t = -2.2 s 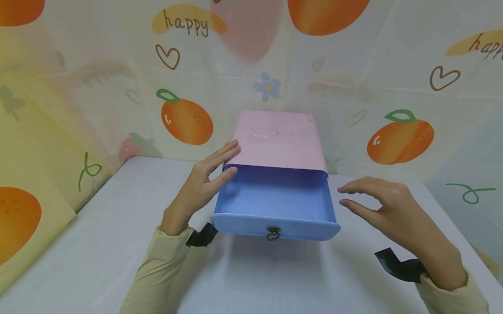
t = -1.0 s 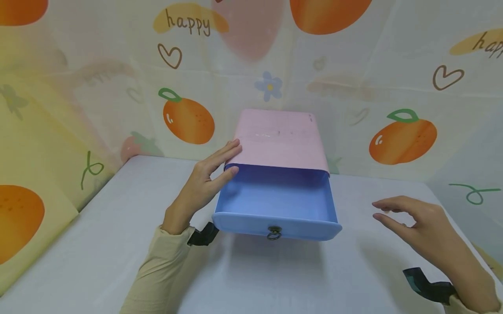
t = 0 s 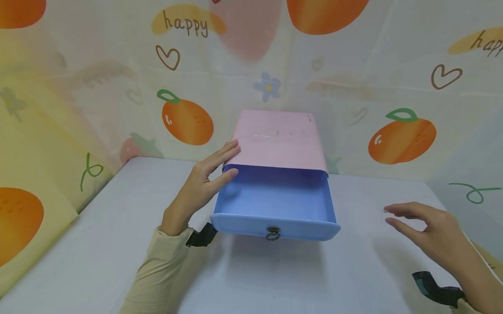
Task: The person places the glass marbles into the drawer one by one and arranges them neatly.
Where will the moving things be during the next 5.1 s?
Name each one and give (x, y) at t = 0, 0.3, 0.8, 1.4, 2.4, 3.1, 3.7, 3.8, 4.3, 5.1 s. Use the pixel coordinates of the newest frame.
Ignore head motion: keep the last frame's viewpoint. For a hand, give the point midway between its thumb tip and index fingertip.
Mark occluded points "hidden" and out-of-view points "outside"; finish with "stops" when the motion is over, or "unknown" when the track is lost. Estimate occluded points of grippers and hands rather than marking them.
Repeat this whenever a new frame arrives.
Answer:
right hand: (380, 217) (389, 216) (401, 217) (411, 217) (397, 230) (396, 232) (400, 232) (400, 233) (398, 235) (392, 235)

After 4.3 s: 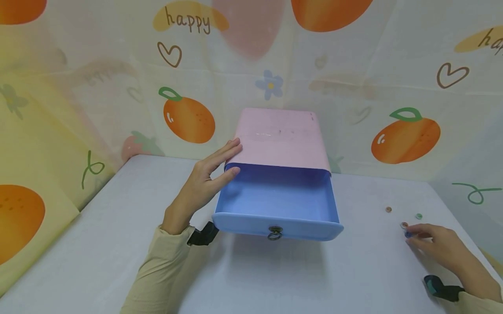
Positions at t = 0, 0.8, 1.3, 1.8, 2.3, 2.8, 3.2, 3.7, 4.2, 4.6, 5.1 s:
blue glass marble: (408, 235) (403, 234) (399, 231) (397, 228) (392, 226) (389, 224) (385, 222) (382, 221) (376, 221) (372, 217) (366, 209)
right hand: (400, 235) (394, 236) (391, 232) (387, 230) (383, 228) (378, 226) (375, 226) (372, 226) (367, 224) (363, 219) (357, 212)

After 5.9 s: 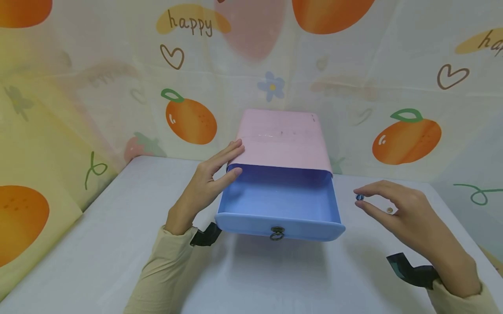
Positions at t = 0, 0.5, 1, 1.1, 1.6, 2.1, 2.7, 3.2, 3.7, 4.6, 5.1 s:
blue glass marble: (360, 197) (347, 188) (332, 185) (327, 185) (312, 187) (304, 187) (299, 192) (295, 194) (293, 197) hidden hidden
right hand: (351, 202) (339, 194) (325, 191) (320, 191) (307, 191) (299, 190) (292, 195) (288, 198) (290, 198) (305, 199) (315, 195)

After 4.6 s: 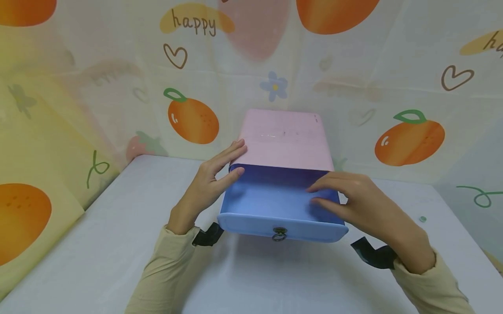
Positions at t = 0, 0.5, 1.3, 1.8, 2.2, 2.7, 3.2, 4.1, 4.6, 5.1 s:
right hand: (308, 200) (318, 195) (342, 197) (351, 193) (374, 190) (377, 193) (384, 198) (384, 207) (386, 210) (391, 214)

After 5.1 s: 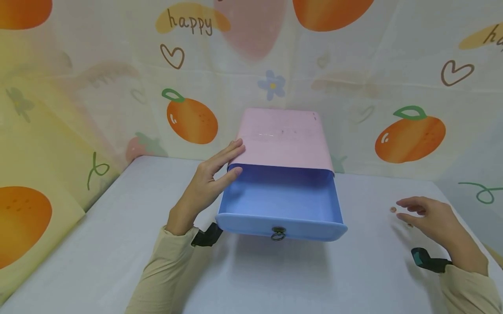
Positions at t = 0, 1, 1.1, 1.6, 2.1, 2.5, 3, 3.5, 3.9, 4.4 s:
brown and white glass marble: (410, 225) hidden hidden (409, 225) (407, 225) (402, 223) (397, 220) (393, 218) (388, 215) (385, 213)
right hand: (392, 211) (400, 221) (400, 222) (400, 226) (399, 227) (394, 223) (389, 222) (383, 219) (379, 217) (376, 215)

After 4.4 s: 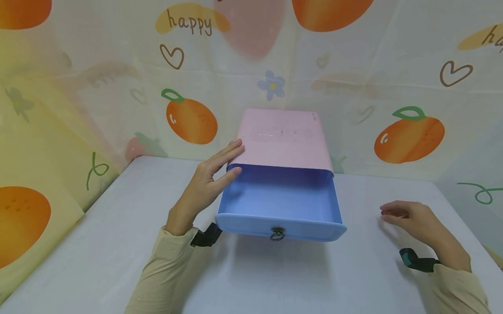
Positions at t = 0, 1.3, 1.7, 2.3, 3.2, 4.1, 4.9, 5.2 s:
brown and white glass marble: (384, 213) (375, 204) (373, 201) (369, 196) (364, 195) (362, 198) (347, 191) (340, 189)
right hand: (375, 215) (365, 206) (363, 203) (361, 197) (356, 198) (357, 201) (340, 195) (332, 193)

